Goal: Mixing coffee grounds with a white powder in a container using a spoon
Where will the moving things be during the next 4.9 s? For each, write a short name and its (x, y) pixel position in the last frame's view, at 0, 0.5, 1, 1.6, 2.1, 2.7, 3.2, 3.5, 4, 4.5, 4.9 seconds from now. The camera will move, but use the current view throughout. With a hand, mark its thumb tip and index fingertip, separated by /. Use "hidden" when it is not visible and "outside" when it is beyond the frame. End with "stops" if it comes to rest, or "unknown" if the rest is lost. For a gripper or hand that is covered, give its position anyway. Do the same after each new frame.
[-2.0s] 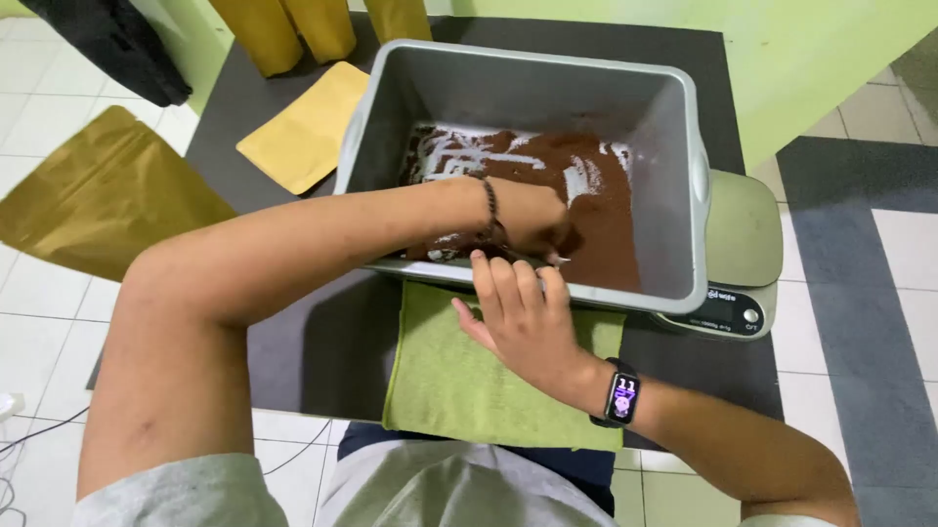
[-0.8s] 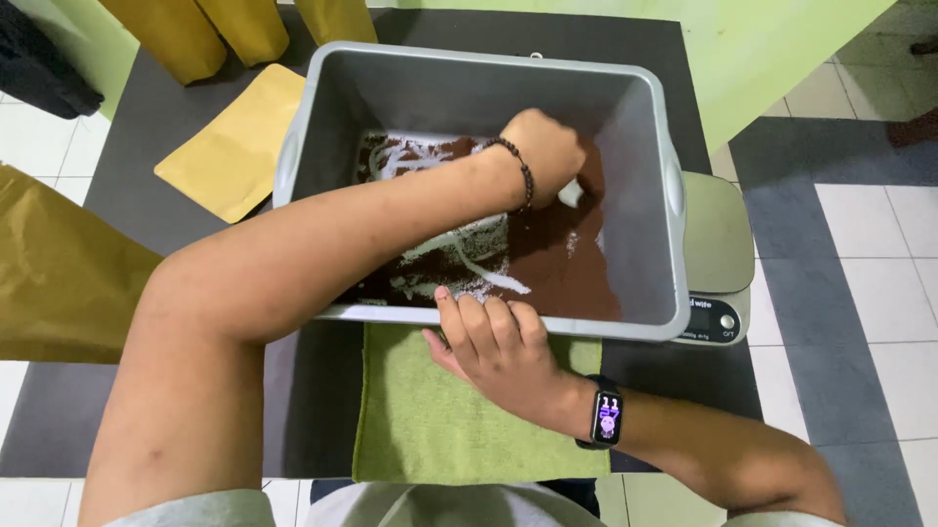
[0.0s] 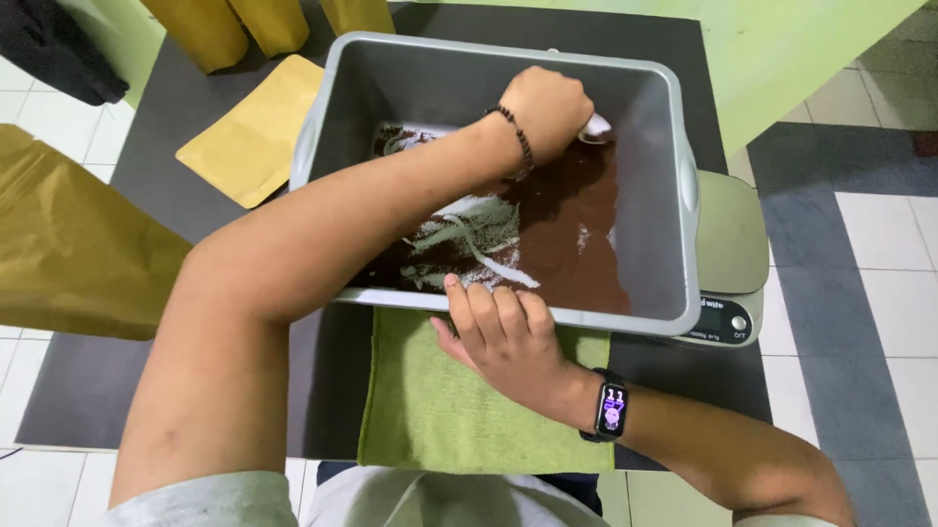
white plastic spoon: (592, 126) (601, 177) (594, 210) (593, 199) (608, 171) (593, 156) (599, 151) (603, 149) (609, 144) (591, 238) (603, 237)
left hand: (559, 115)/(556, 133) (587, 158)/(579, 158) (579, 187)/(570, 193) (584, 170)/(577, 179) (586, 160)/(579, 159) (571, 146)/(563, 154) (514, 122)/(513, 146) (551, 116)/(548, 146) (585, 147)/(577, 155) (598, 249)/(564, 220) (627, 235)/(572, 210)

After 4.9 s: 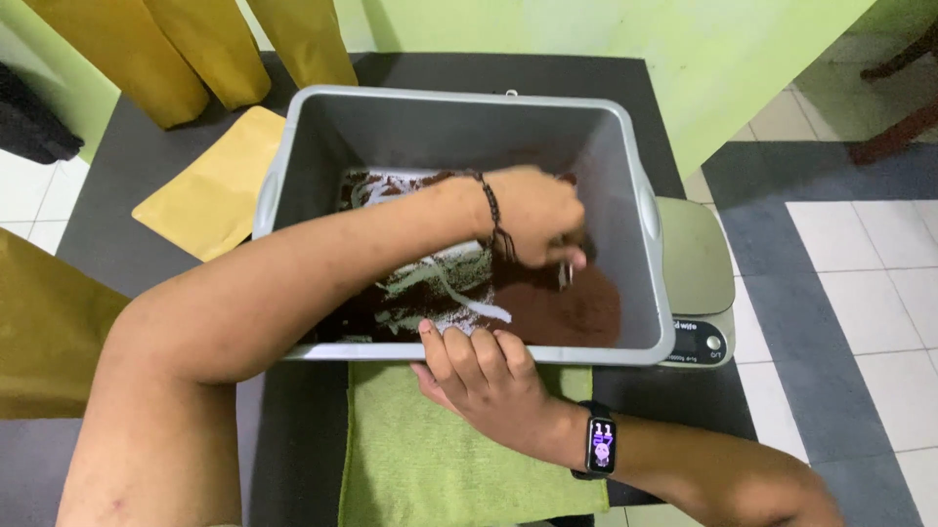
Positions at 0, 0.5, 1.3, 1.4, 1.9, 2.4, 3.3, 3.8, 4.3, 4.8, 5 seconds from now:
white plastic spoon: (566, 269) (573, 199) (573, 189) (570, 164) (571, 195) (564, 243) (567, 254) (559, 184) (546, 268) (568, 258) (561, 247)
left hand: (588, 266)/(533, 245) (524, 175)/(531, 199) (545, 180)/(543, 197) (543, 169)/(537, 181) (535, 176)/(551, 203) (548, 233)/(536, 230) (547, 238)/(541, 236) (528, 172)/(519, 181) (552, 270)/(509, 254) (571, 254)/(539, 232) (545, 217)/(535, 226)

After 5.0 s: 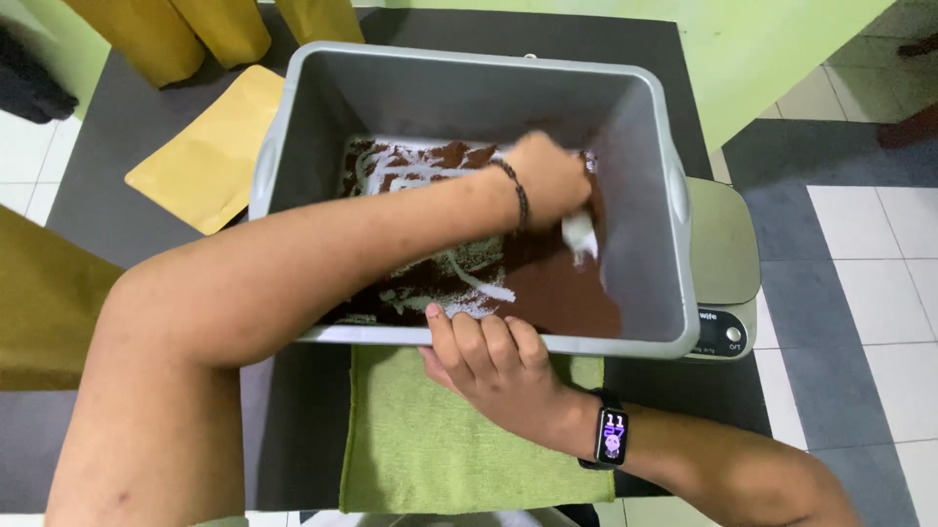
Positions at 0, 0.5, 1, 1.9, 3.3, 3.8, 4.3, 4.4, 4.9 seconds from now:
white plastic spoon: (577, 230) (589, 156) (581, 187) (566, 144) (575, 189) (567, 168) (572, 194) (570, 195) (574, 212)
left hand: (562, 197)/(552, 206) (572, 149)/(549, 161) (555, 175)/(547, 177) (533, 132)/(535, 158) (536, 180)/(540, 189) (532, 161)/(530, 176) (557, 186)/(545, 171) (566, 187)/(539, 179) (573, 204)/(541, 190)

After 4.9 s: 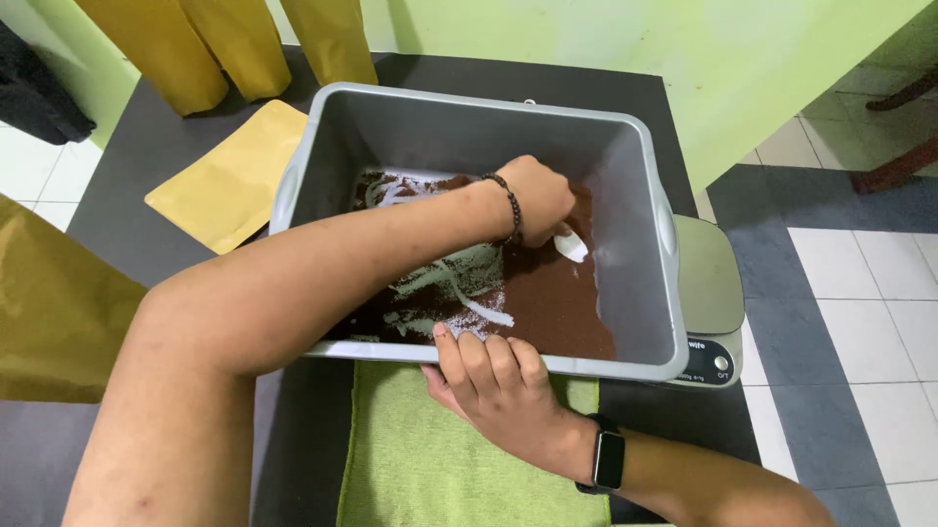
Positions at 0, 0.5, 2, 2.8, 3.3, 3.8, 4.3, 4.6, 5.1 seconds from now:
white plastic spoon: (567, 242) (567, 232) (576, 293) (578, 193) (571, 252) (591, 305) (571, 233) (562, 218) (569, 246)
left hand: (566, 234)/(537, 220) (566, 222)/(535, 212) (569, 269)/(548, 265) (547, 184)/(541, 206) (573, 244)/(527, 220) (597, 297)/(551, 268) (558, 213)/(544, 220) (538, 211)/(534, 213) (577, 239)/(540, 213)

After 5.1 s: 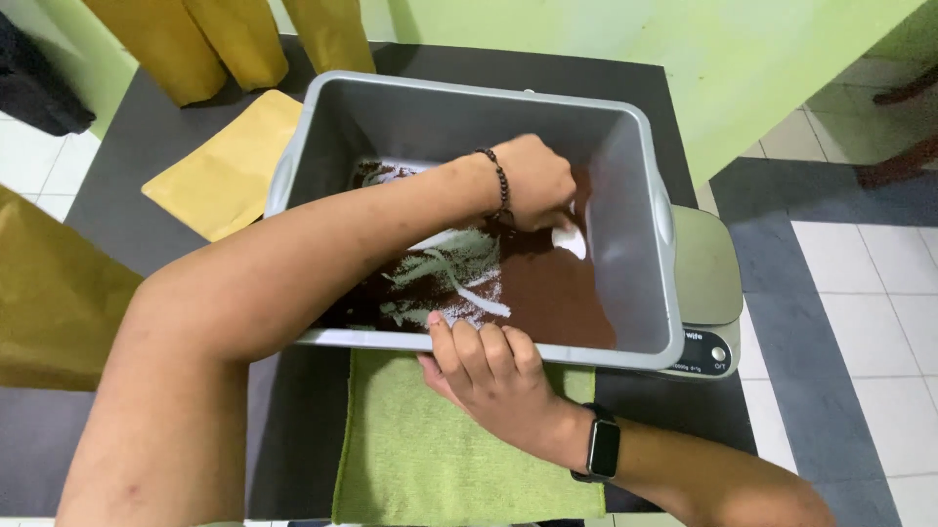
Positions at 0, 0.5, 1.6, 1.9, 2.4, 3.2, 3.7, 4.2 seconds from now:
white plastic spoon: (567, 237) (573, 290) (561, 189) (567, 199) (574, 243) (586, 258) (582, 235) (571, 247)
left hand: (575, 230)/(538, 204) (581, 285)/(541, 248) (524, 175)/(526, 192) (563, 183)/(532, 188) (580, 229)/(546, 216) (593, 248)/(556, 226) (583, 223)/(551, 214) (578, 236)/(543, 221)

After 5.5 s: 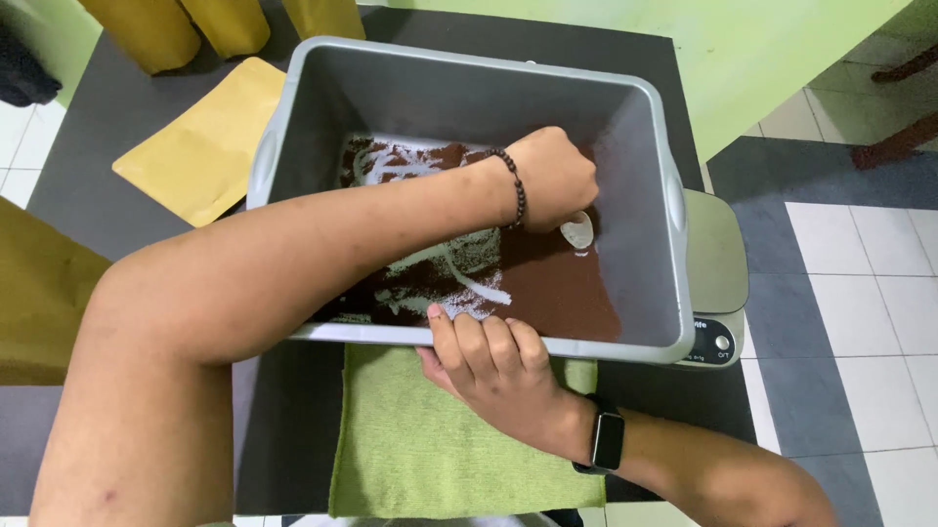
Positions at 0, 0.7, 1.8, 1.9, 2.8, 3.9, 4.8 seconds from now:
white plastic spoon: (576, 228) (588, 216) (580, 215) (591, 274) (566, 183) (573, 220) (576, 148)
left hand: (579, 213)/(548, 204) (585, 209)/(551, 190) (562, 184)/(551, 203) (579, 242)/(548, 237) (535, 177)/(534, 173) (574, 212)/(549, 195) (540, 135)/(545, 163)

